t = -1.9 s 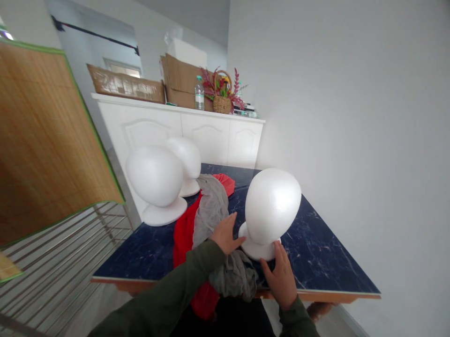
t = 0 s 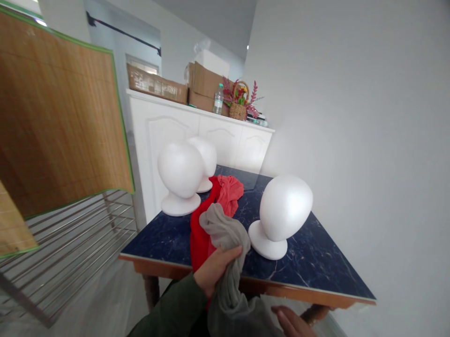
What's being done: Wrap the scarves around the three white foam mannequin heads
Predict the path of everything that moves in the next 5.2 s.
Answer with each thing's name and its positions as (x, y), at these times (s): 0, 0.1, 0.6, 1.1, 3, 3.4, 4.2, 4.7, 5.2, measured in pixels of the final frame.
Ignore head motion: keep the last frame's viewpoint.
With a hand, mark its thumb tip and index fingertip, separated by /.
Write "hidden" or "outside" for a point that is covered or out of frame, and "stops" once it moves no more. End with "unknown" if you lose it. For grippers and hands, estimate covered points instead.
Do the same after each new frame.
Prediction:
gray scarf: (231, 262) (239, 270) (246, 290) (233, 300) (224, 311) (260, 308) (241, 240) (332, 154) (248, 216)
left hand: (241, 247)/(247, 244) (260, 286)/(265, 270) (244, 310)/(262, 306) (243, 284)/(247, 274) (183, 257)/(188, 255) (260, 309)/(266, 257) (190, 140)/(206, 135) (238, 128)/(238, 129) (237, 198)/(245, 200)

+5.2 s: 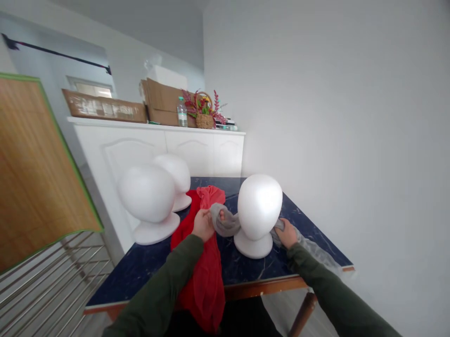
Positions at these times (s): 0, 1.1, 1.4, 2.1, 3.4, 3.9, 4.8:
white foam mannequin head: (259, 212) (259, 212) (259, 212) (250, 207) hidden (277, 177) (277, 177)
gray scarf: (229, 223) (253, 250) (255, 254) (255, 248) hidden (273, 198) (273, 198)
coral pink scarf: (210, 257) (210, 257) (210, 257) (210, 257) (210, 257) (204, 188) (229, 212)
left hand: (212, 209)/(221, 208) (259, 252)/(265, 240) (260, 253)/(260, 236) (242, 239)/(241, 231) (250, 232)/(251, 224) (221, 215)/(217, 206) (230, 213)/(227, 212)
right hand: (274, 231)/(278, 221) (256, 260)/(263, 250) (264, 258)/(263, 253) (273, 243)/(271, 237) unknown

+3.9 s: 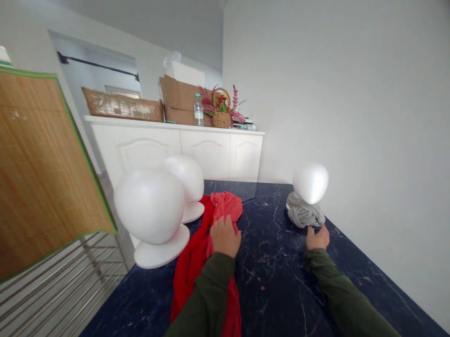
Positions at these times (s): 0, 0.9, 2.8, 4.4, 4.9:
white foam mannequin head: (152, 213) (152, 213) (152, 213) hidden (268, 242)
coral pink scarf: (225, 213) (260, 253) (253, 258) hidden hidden
left hand: (241, 235)/(236, 222) (253, 234)/(248, 231) (246, 226)/(241, 220) unknown
right hand: (310, 227)/(320, 222) (277, 238)/(273, 238) (272, 241)/(266, 240) unknown

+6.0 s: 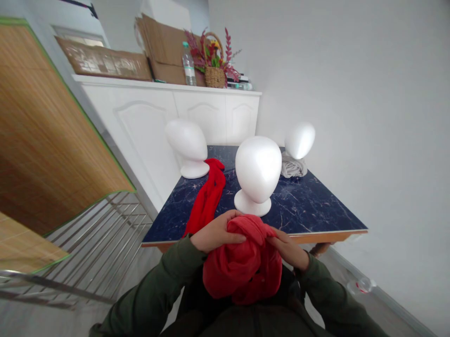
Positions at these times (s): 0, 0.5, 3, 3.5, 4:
coral pink scarf: (243, 260) (249, 265) (229, 147) (245, 207) (250, 215)
left hand: (247, 239)/(249, 222) (229, 234)/(238, 234) (213, 141)/(214, 140) (247, 206)/(252, 204) (254, 208)/(257, 198)
right hand: (266, 236)/(256, 228) (261, 252)/(256, 229) (284, 154)/(282, 156) (270, 204)/(276, 194) (257, 208)/(256, 200)

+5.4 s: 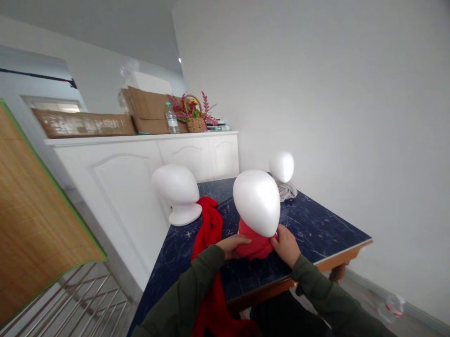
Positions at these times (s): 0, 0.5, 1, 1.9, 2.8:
white foam mannequin head: (257, 208) (259, 205) (297, 187) (304, 181) (303, 180)
coral pink scarf: (255, 244) (259, 240) (291, 216) (299, 205) (300, 205)
bright red scarf: (209, 234) (209, 234) (209, 234) (212, 225) (240, 239)
left hand: (252, 242)/(256, 243) (248, 241)/(249, 236) (249, 239)/(251, 231) (221, 230)/(213, 221) (196, 214)/(184, 211)
right hand: (274, 236)/(273, 229) (276, 231)/(271, 226) (310, 216)/(304, 218) (308, 207)/(317, 205) (244, 224)/(244, 226)

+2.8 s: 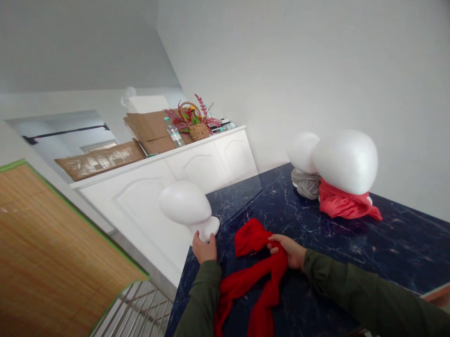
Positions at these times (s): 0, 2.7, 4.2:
white foam mannequin head: (188, 209) (246, 231) (246, 231)
bright red scarf: (266, 267) outside (306, 256)
left hand: (210, 233)/(197, 231) outside (253, 279)/(257, 280)
right hand: (268, 240)/(269, 243) (351, 334)/(297, 284) (310, 254)/(312, 240)

